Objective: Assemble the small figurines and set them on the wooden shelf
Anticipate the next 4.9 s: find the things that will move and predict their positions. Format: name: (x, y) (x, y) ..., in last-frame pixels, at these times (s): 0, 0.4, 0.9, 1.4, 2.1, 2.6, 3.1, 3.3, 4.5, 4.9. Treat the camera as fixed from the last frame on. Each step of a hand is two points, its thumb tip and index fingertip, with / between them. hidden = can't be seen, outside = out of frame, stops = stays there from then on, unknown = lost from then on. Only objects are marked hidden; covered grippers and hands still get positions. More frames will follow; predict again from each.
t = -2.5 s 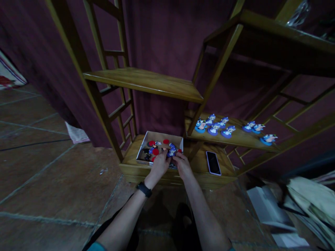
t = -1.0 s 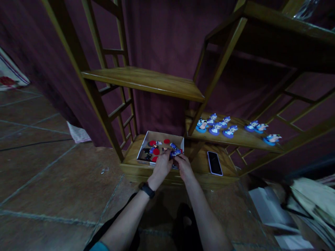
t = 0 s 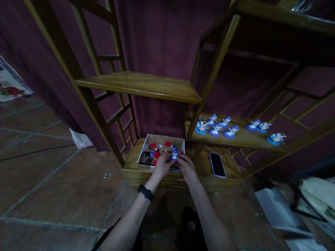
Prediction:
left hand: (174, 161)/(175, 154) (175, 160)/(176, 155) (175, 161)/(177, 154) (176, 163)/(176, 152) (171, 165)/(176, 154) (171, 165)/(176, 153) (174, 161)/(175, 157) (175, 159)/(175, 157) (169, 157)/(168, 152) (168, 159)/(167, 156)

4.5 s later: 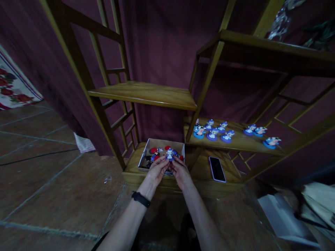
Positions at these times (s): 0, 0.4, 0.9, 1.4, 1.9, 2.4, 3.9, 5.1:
left hand: (169, 161)/(168, 156) (168, 162)/(167, 159) (163, 160)/(165, 161) (161, 159)/(163, 160) (163, 157)/(165, 159) (165, 157)/(167, 161) (170, 160)/(168, 159) (171, 162)/(169, 157)

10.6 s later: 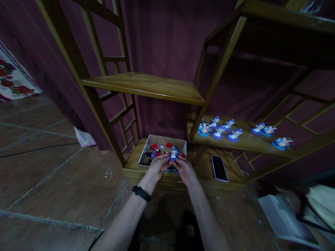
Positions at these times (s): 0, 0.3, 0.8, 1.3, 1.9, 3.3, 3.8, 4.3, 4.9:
left hand: (170, 158)/(170, 155) (170, 158)/(170, 155) (170, 159)/(169, 155) (173, 160)/(173, 153) (177, 161)/(176, 153) (173, 164)/(174, 157) (175, 162)/(176, 160) (173, 163)/(173, 160) (172, 165)/(173, 157)

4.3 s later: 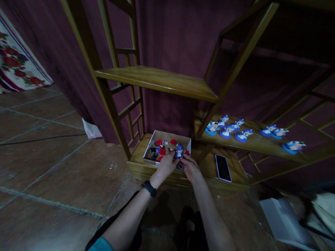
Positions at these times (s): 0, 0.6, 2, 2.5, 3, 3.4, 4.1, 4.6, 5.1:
purple and white figurine: (179, 153) (181, 154) (181, 155) (182, 157) (182, 157) (181, 156) (177, 155) (166, 151) (174, 157)
left hand: (178, 160)/(178, 156) (177, 161)/(178, 153) (175, 162)/(179, 152) (175, 162)/(180, 152) (175, 162)/(180, 152) (177, 161)/(178, 153) (178, 158)/(177, 154) (167, 156)/(164, 154) (174, 161)/(172, 159)
right hand: (181, 158)/(182, 154) (180, 161)/(181, 156) (181, 163)/(182, 160) (181, 164)/(181, 158) (181, 164)/(180, 157) (181, 165)/(180, 158) (180, 163)/(179, 155) (183, 162)/(183, 157) (178, 162)/(179, 155)

